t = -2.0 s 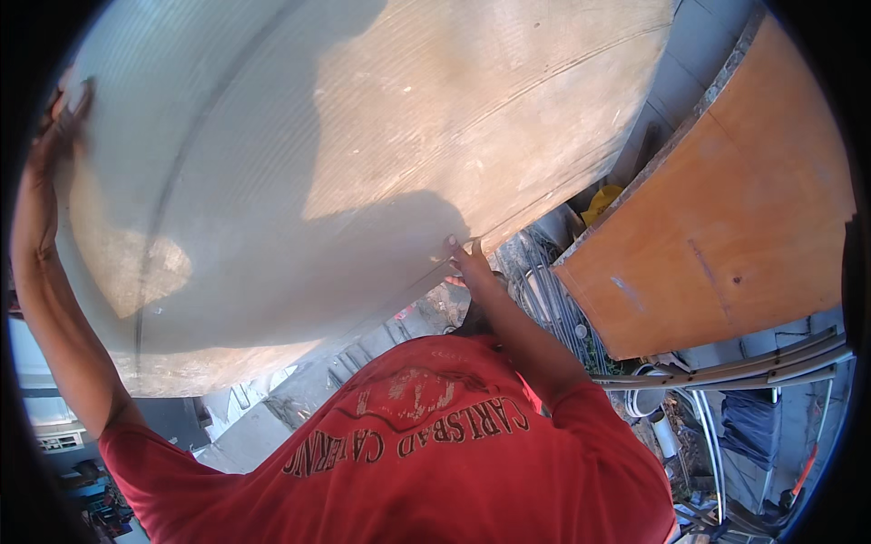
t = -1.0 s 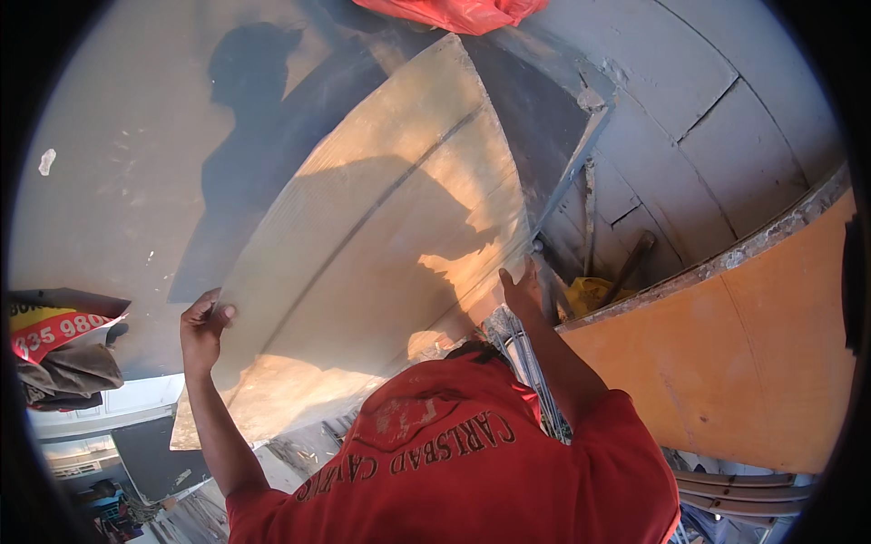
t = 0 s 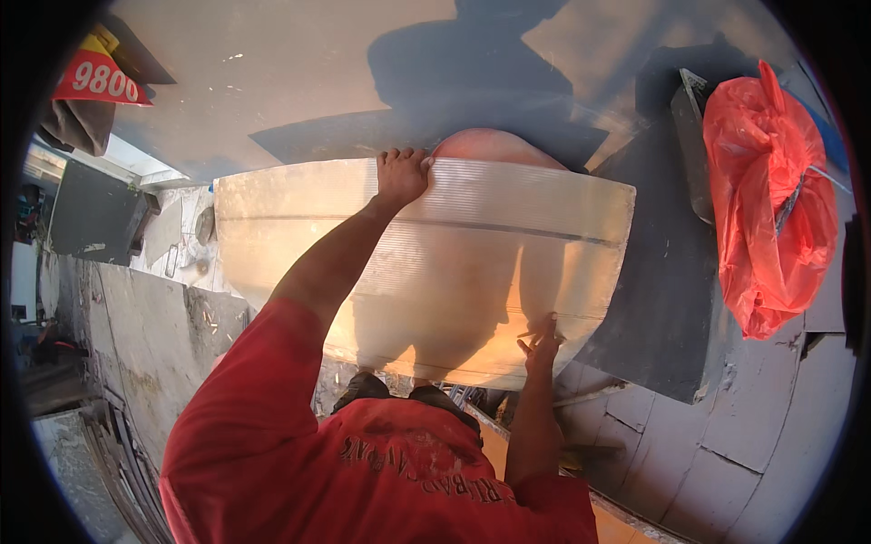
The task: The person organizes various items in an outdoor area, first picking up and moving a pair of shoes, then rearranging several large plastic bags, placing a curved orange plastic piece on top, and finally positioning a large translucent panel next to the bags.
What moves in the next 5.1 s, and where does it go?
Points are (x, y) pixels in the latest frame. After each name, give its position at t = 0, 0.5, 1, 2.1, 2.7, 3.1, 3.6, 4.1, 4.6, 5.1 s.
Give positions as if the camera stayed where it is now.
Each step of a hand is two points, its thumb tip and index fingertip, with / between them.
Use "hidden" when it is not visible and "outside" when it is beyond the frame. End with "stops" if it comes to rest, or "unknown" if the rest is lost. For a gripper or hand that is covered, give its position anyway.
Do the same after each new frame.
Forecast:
large translucent ribbed panel: (429, 265) (359, 362) (257, 403) (235, 401) (221, 401) (230, 388) (225, 378) (232, 355) (336, 282) (335, 234)
curved orange plastic chair shell: (497, 152) (497, 152) (506, 208) (486, 143) (316, 155) (265, 251) (347, 256) (222, 285) hidden hidden
left hand: (429, 160)/(424, 157) (310, 342)/(299, 334) (239, 413)/(231, 411) (211, 377)/(209, 375) (254, 395)/(248, 387) (272, 409)/(266, 400) (250, 399)/(247, 386) (257, 334)/(241, 327) (301, 120)/(249, 73) (320, 354)/(294, 341)
right hand: (552, 315)/(556, 327) (657, 372)/(657, 364) (455, 231)/(424, 214) (457, 226)/(447, 205) (202, 53)/(247, 42) (244, 210)/(271, 206) (355, 198)/(378, 178) (271, 287)/(294, 258) (364, 110)/(431, 99) (406, 49)/(444, 55)

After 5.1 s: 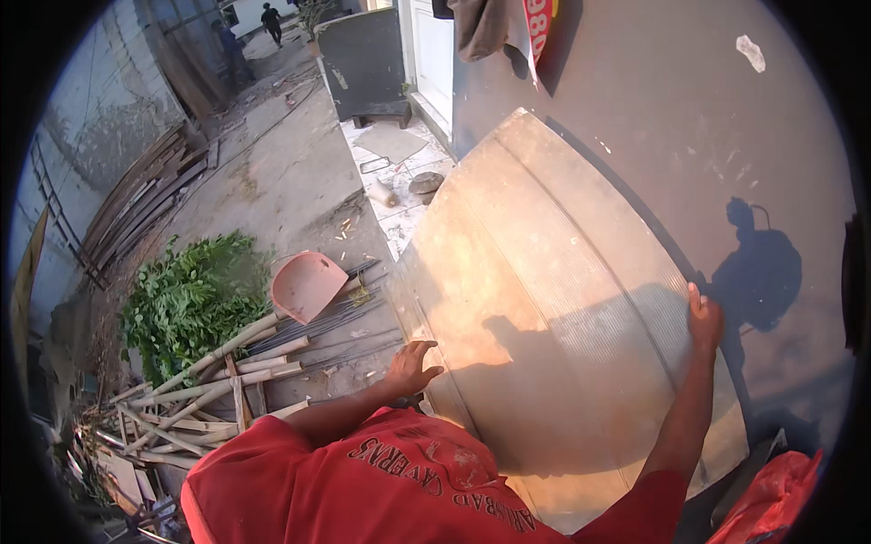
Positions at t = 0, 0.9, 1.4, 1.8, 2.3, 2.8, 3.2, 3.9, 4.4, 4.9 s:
large translucent ribbed panel: (551, 333) (589, 390) (580, 397) (563, 370) (552, 353) (547, 358) (547, 342) (515, 374) (513, 409) (528, 413)
left hand: (440, 373)/(434, 344) (571, 456)/(613, 436) (589, 446)/(616, 432) (483, 223)/(457, 207) (453, 193)/(439, 202) (443, 187)/(438, 198) (459, 188)/(445, 195) (363, 350)/(354, 351) (492, 373)/(498, 339) (573, 327)/(586, 305)
right hand: (691, 285)/(697, 307) (646, 401)/(663, 392) (611, 449)/(632, 452) (611, 452)/(630, 456) (625, 448)/(644, 453) (610, 477)/(594, 503) (612, 391)/(639, 408) (617, 377)/(648, 389) (607, 437)/(638, 453) (614, 493)/(602, 514)

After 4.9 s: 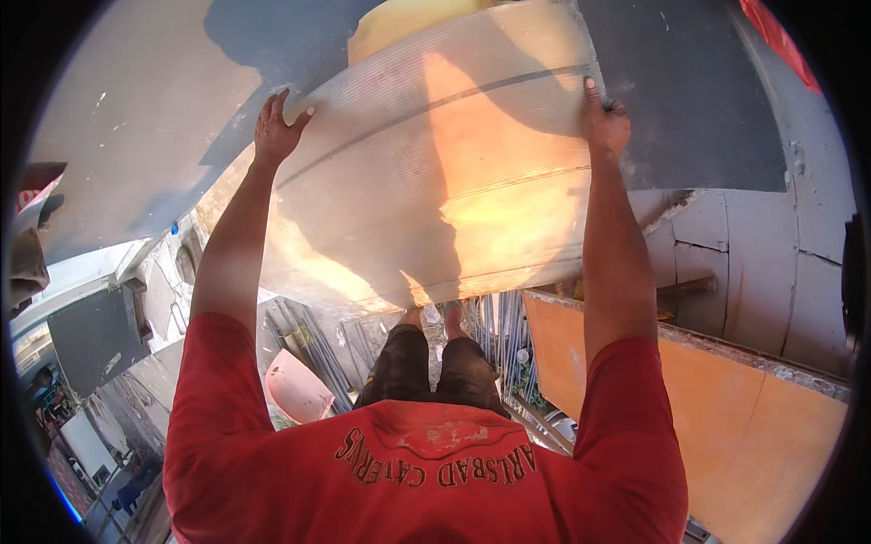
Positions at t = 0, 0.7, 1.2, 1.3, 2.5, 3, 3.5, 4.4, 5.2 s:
large translucent ribbed panel: (415, 184) (358, 164) (386, 185) (404, 181) (447, 145) (457, 146) (421, 148) (414, 160) (404, 190)
left hand: (311, 108)/(287, 89) (109, 245)/(125, 251) (72, 227)/(80, 270) (98, 202)/(100, 248) (512, 203)/(533, 141) (513, 176)/(535, 112) (516, 164)/(508, 103) (366, 43)/(342, 30) (359, 370)/(366, 376)
right hand: (581, 85)/(606, 109) (605, 282)/(587, 280) (514, 246)/(478, 245) (529, 245)/(496, 241) (543, 208)/(510, 217) (547, 214)/(550, 216) (554, 133)/(591, 170) (519, 140)/(569, 168) (520, 132)/(571, 165)

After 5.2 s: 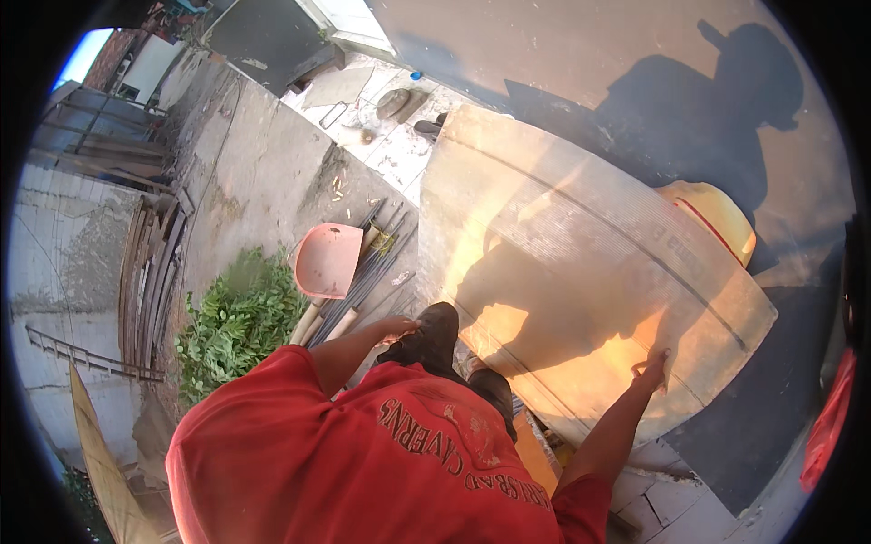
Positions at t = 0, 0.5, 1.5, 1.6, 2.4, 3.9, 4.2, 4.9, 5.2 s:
large translucent ribbed panel: (578, 279) (570, 279) (577, 246) (582, 245) (586, 274) (583, 268) (585, 284) (586, 262) (595, 247)
left hand: (416, 319)/(408, 326) (427, 184)/(411, 186) (432, 71)/(415, 87) (425, 71)/(408, 87) (372, 78)/(364, 91) (334, 107)/(342, 118) (337, 117)/(349, 125) (395, 115)/(377, 122) (410, 100)/(391, 112)
right hand: (667, 343)/(658, 390) (682, 375)/(671, 398) (680, 376)/(682, 409) (681, 379)/(682, 411) (692, 388)/(681, 394) (731, 450)/(712, 444) (718, 456)/(705, 448) (716, 390)/(715, 415) (709, 380)/(692, 404)

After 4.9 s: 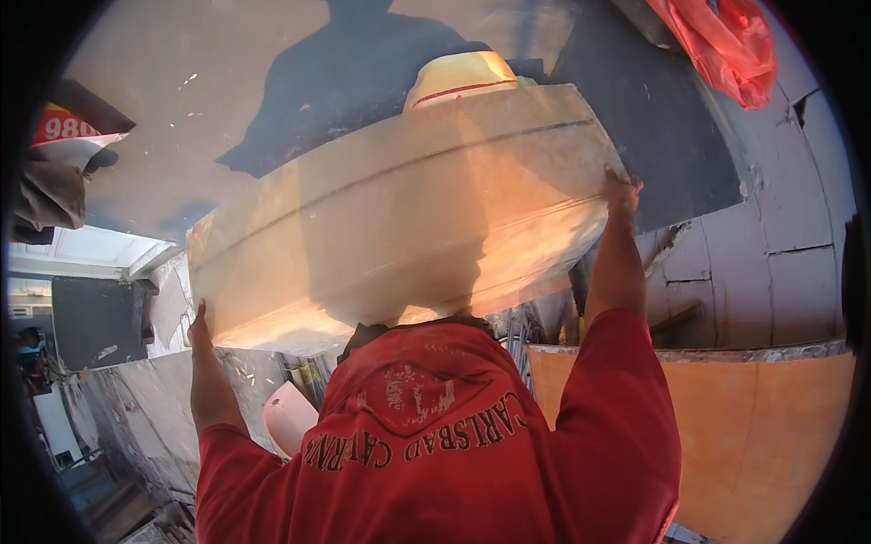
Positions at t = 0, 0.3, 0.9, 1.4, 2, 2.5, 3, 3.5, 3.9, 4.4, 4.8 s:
large translucent ribbed panel: (401, 231) (396, 215) (402, 223) (404, 231) (355, 238) (415, 225) (468, 235) (448, 219) (402, 236) (428, 202) (438, 201)
round flat gray stone: hidden hidden hidden (205, 278) (205, 278) (205, 278) (210, 279) (202, 274) (187, 312) (266, 210) (478, 97)
left hand: (205, 298)/(204, 314) (201, 279)/(203, 298) (212, 264)/(212, 292) (221, 270)/(222, 278) (232, 277)/(221, 287) (220, 301)/(225, 310) (201, 295)/(206, 298) (200, 283)/(201, 283) (180, 317)/(180, 318) (226, 233)/(227, 212) (452, 104)/(428, 96)
right hand: (604, 165)/(630, 177) (591, 168)/(605, 195) (541, 182)/(561, 206) (533, 195)/(564, 213) (471, 182)/(528, 206) (516, 176)/(539, 194) (516, 164)/(559, 163) (537, 176)/(566, 194) (510, 187)/(559, 205) (462, 179)/(520, 199) (464, 183)/(519, 196)

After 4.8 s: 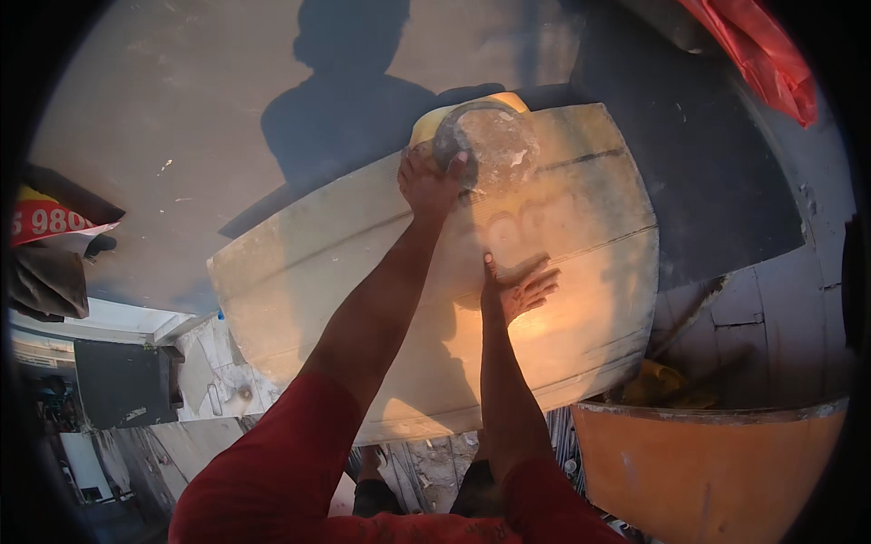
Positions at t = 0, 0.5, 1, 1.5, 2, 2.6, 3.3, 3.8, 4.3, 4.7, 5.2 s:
round flat gray stone: (486, 147) (493, 136) (492, 118) (478, 117) (478, 117) (478, 117) (482, 137) (506, 147) (506, 164) (491, 147) hidden
left hand: (456, 162)/(428, 155) (521, 172)/(503, 124) (510, 153)/(501, 115) (424, 152)/(391, 147) (415, 139)/(388, 151) (419, 118)/(402, 122) (480, 112)/(450, 105) (510, 196)/(480, 142) (520, 190)/(479, 141) (381, 414)/(364, 387) (299, 445)/(287, 439)
right hand: (483, 255)/(548, 260) (563, 291)/(599, 302) (561, 284)/(592, 291) (627, 287)/(652, 306) (646, 287)/(655, 306) (534, 260)/(581, 246) (530, 254)/(572, 242) (516, 298)/(570, 293) (490, 465)/(518, 453) (458, 473)/(475, 450) (450, 499)/(484, 477)

